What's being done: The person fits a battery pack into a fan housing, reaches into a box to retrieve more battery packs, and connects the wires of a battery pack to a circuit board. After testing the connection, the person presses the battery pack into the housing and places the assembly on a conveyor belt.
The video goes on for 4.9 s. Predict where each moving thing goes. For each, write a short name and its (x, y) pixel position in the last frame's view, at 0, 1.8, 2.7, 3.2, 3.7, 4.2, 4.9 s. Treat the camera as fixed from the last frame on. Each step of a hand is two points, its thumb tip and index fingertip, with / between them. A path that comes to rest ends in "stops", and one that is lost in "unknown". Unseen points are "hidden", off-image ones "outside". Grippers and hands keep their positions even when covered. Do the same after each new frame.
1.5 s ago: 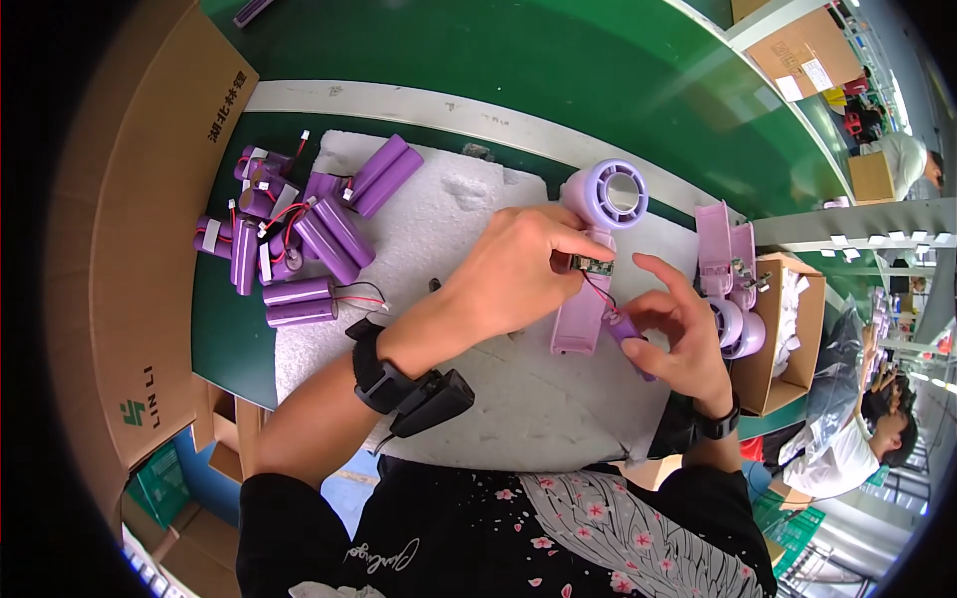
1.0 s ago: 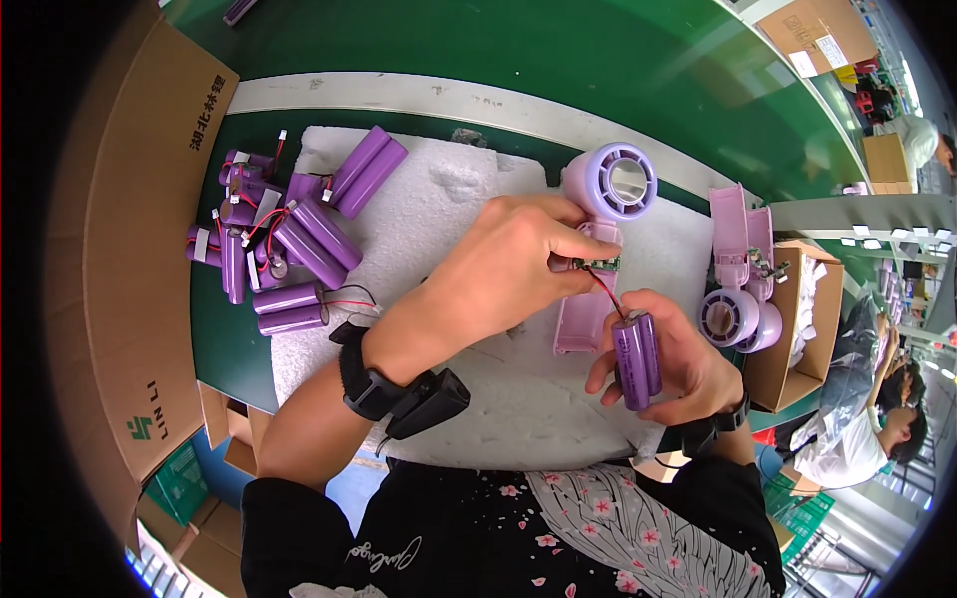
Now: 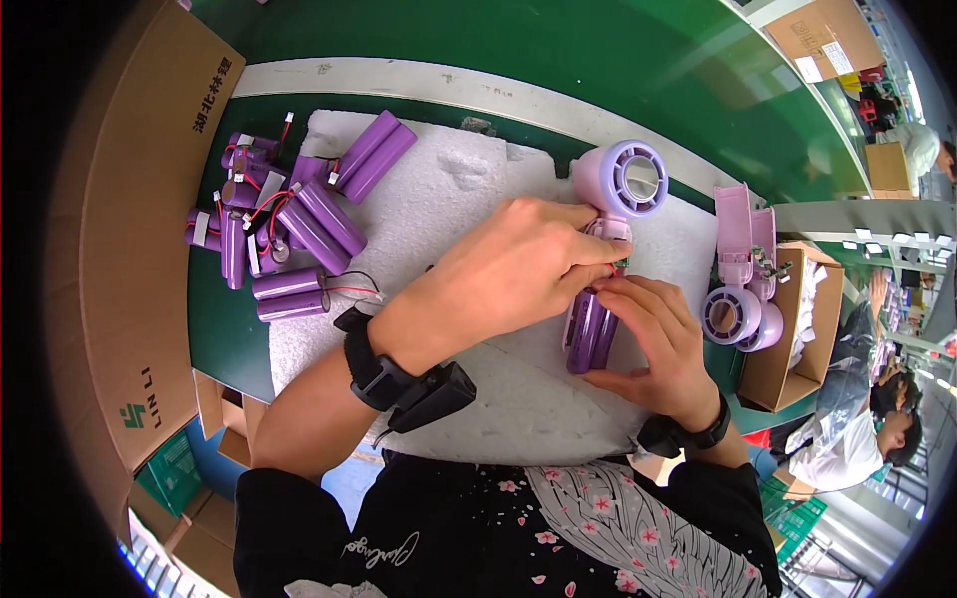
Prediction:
lilac handheld fan housing: (610, 233) (616, 237) (615, 230) (611, 230) (666, 140) (776, 104) (776, 104)
purple battery pack: (591, 332) (600, 314) (596, 302) (593, 303) (656, 183) (770, 124) (770, 124)
small green circuit board: (615, 265) (617, 262) (606, 258) (601, 258) (664, 147) hidden hidden
lilac handheld fan housing: hidden hidden hidden outside outside outside (652, 22)
purple battery pack: (375, 155) (375, 155) (375, 155) (375, 155) (375, 155) (363, 177) (383, 185)
left hand: (592, 267)/(625, 244) (603, 265)/(630, 244) (585, 304)/(623, 246) (588, 298)/(621, 244) (594, 246)/(621, 193) (483, 135)/(489, 114) (492, 157)/(496, 143)
right hand: (592, 368)/(600, 298) (604, 356)/(616, 312) (588, 340)/(624, 279) (584, 348)/(606, 269) (630, 267)/(660, 210) (708, 13)/outside (641, 30)/(661, 14)

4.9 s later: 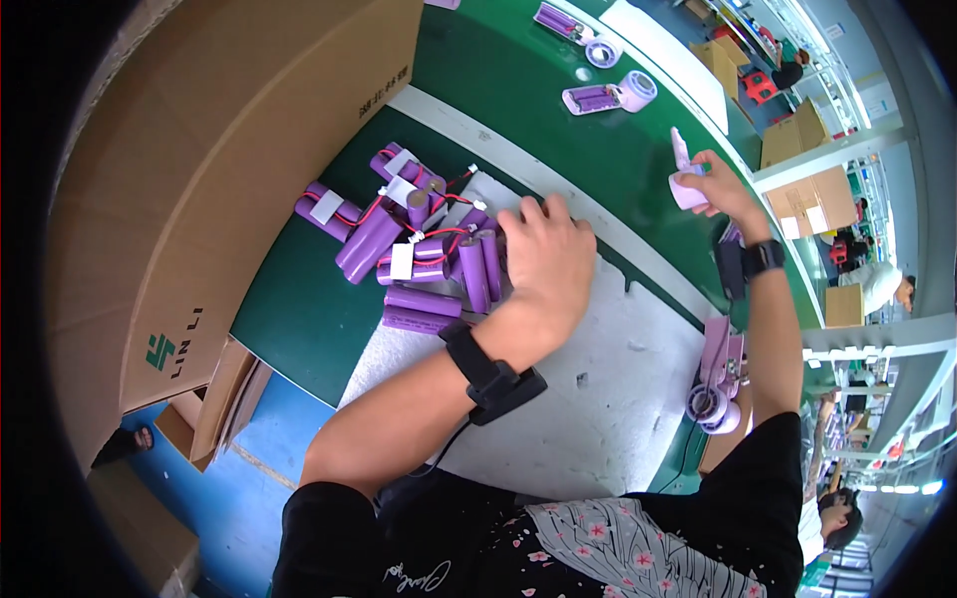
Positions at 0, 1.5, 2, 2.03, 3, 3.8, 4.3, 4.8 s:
lilac handheld fan housing: (686, 176) (644, 346) stops
purple battery pack: (502, 247) (689, 372) (659, 386) (660, 385) (657, 386) (680, 385) (658, 388) (661, 391)
left hand: (559, 252)/(562, 242) (611, 379)/(619, 350) (607, 379)/(612, 356) (606, 380)/(612, 356) (602, 370)/(623, 366) (608, 372)/(614, 365) (608, 365)/(608, 361) (589, 369)/(618, 360)
right hand: (677, 181)/(692, 169) (638, 361)/(654, 360) (616, 371)/(636, 369) (616, 371)/(635, 369) (614, 378)/(632, 364) (629, 377)/(643, 371) (611, 379)/(619, 369) (611, 380)/(618, 367)

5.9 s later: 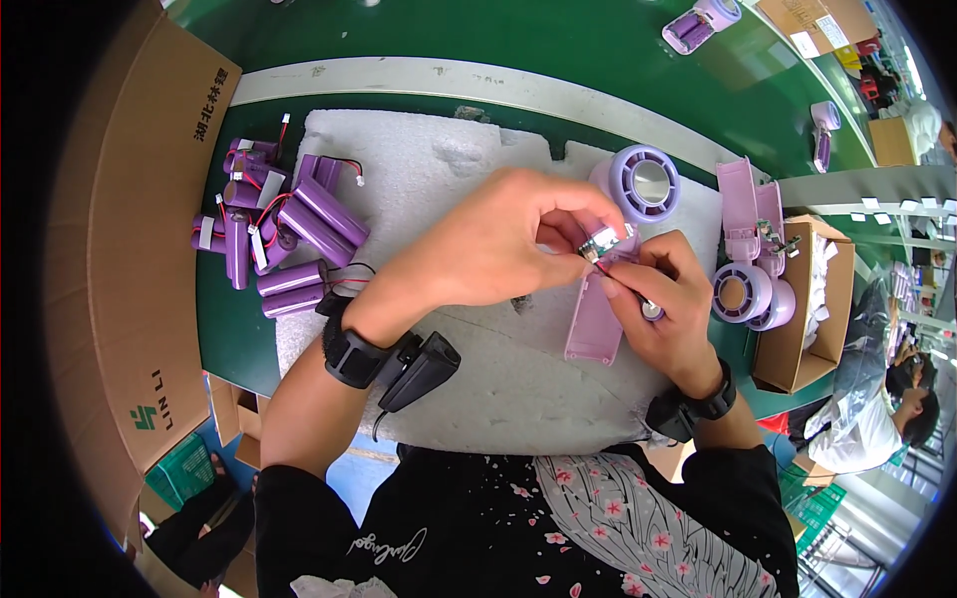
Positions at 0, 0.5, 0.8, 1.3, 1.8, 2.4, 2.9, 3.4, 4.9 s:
purple battery pack: (652, 305) (652, 289) (655, 286) (656, 278) (659, 275) (657, 278) (659, 278) (665, 287) (666, 297)
small green circuit board: (600, 244) (614, 254) (617, 257) (619, 251) (626, 252) (625, 252) (627, 253) (617, 265) (620, 266)
right hand: (601, 284)/(607, 269) (606, 274)/(632, 248) (607, 273)/(634, 241) (607, 269)/(638, 242) (612, 268)/(637, 232) (613, 273)/(634, 235) (612, 269)/(632, 232) (629, 276)/(643, 255) (629, 310)/(641, 268)

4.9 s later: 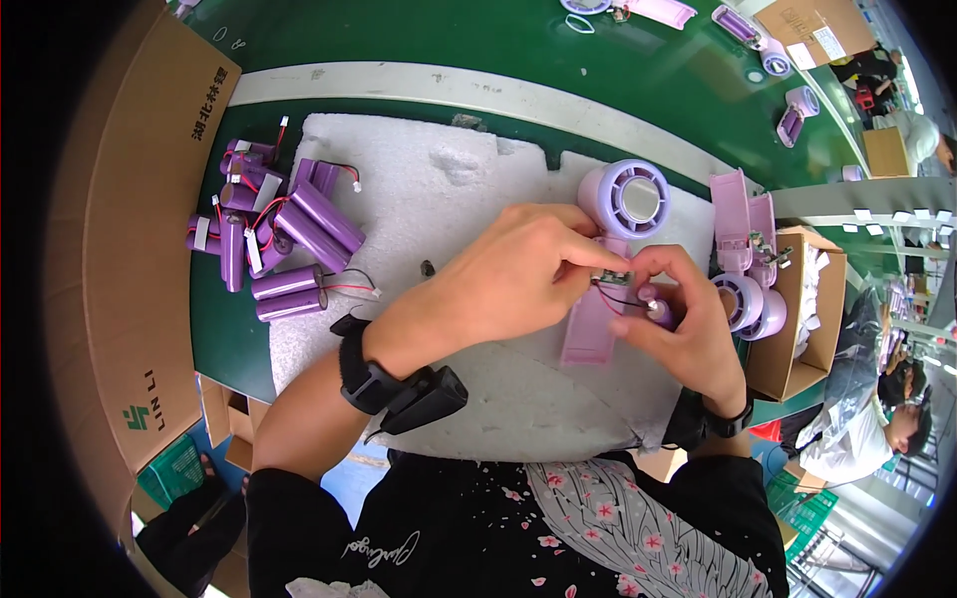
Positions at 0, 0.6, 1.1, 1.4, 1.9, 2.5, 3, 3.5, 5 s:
purple battery pack: (658, 306) (641, 280) (635, 275) (634, 274) (635, 274) (636, 273) (636, 271) (634, 271) (625, 263)
small green circuit board: (613, 275) (579, 232) (583, 234) (584, 235) (587, 234) (587, 233) (587, 231) (587, 233) (565, 224)
left hand: (574, 266)/(622, 260) (552, 248)/(594, 223) (558, 251)/(596, 226) (558, 249)/(596, 225) (561, 248)/(600, 226) (561, 247)/(600, 225) (562, 248)/(601, 223) (562, 246)/(601, 224) (541, 239)/(576, 214)
right hand: (621, 318)/(634, 277) (642, 285)/(641, 251) (640, 297)/(651, 274) (646, 296)/(654, 273) (650, 299)/(661, 292) (658, 296)/(664, 287) (653, 301)/(659, 291) (661, 297)/(666, 286) (794, 85)/(802, 51)

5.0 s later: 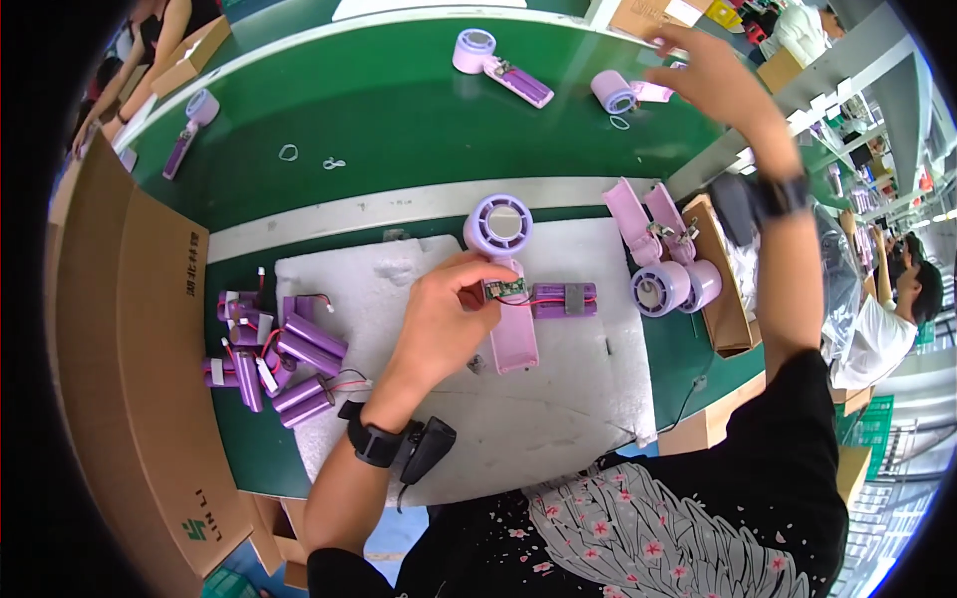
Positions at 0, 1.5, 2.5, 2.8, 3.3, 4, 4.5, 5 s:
purple battery pack: (565, 300) hidden (551, 308) (545, 343) (559, 366) (521, 369) (519, 356) (524, 351)
small green circuit board: (505, 289) hidden (486, 296) (491, 302) (499, 307) (515, 306) stops
left hand: (491, 307)/(511, 277) (518, 302)/(534, 279) (477, 313)/(494, 282) (480, 316)/(501, 282) (488, 327)/(506, 288) (491, 321)/(509, 290) (491, 315)/(515, 285) (495, 315)/(519, 285)
right hand: (657, 78)/(654, 43) (349, 478)/(330, 443) (552, 333)/(531, 287) (551, 360)/(520, 288) (590, 411)/(516, 329) (540, 399)/(508, 340) (544, 393)/(523, 340) (547, 387)/(535, 344)

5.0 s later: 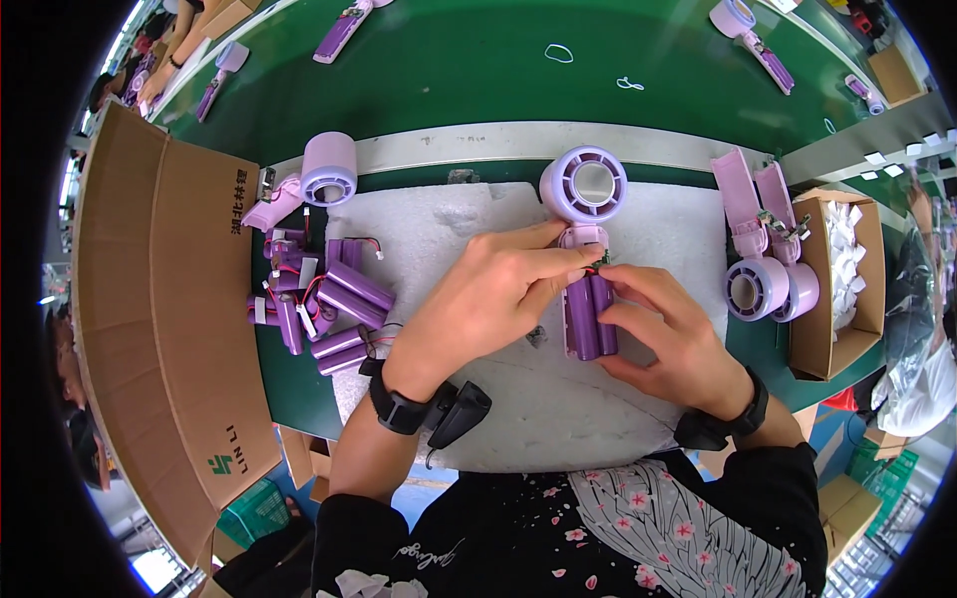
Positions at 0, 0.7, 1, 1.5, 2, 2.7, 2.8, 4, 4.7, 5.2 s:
lilac handheld fan housing: (585, 238) (594, 236) (598, 234) (613, 233) (622, 46) stops
purple battery pack: (591, 315) (602, 313) (601, 308) (615, 305) (629, 79) stops
small green circuit board: (597, 262) (602, 262) (598, 265) (615, 255) (622, 46) stops
lilac handheld fan housing: (307, 181) (307, 181) (307, 181) (307, 181) (307, 181) (307, 181) (307, 181) (305, 156) (604, 248) (619, 254)
purple battery pack: (293, 275) (293, 275) (293, 275) (293, 275) (293, 275) (298, 280) (301, 277) (589, 290) (643, 258) (657, 294)
small green circuit board: (266, 181) (266, 181) (266, 181) (266, 181) (266, 181) (266, 181) (266, 181) hidden hidden (586, 293)
left hand: (566, 274)/(598, 245) (580, 299)/(601, 244) (582, 307)/(602, 244) (587, 300)/(610, 242) (550, 210)/(553, 165) (305, 276)/(297, 256) (300, 267)/(294, 251) (305, 187)/(313, 116) (612, 236)/(573, 165) (576, 313)/(587, 268)
right hand: (607, 360)/(603, 316) (605, 352)/(625, 316) (599, 348)/(603, 280) (609, 354)/(598, 281) (623, 235)/(621, 177) (611, 283)/(606, 266) (610, 284)/(604, 266) (551, 299)/(570, 271) (605, 262)/(629, 247) (622, 283)/(630, 267)

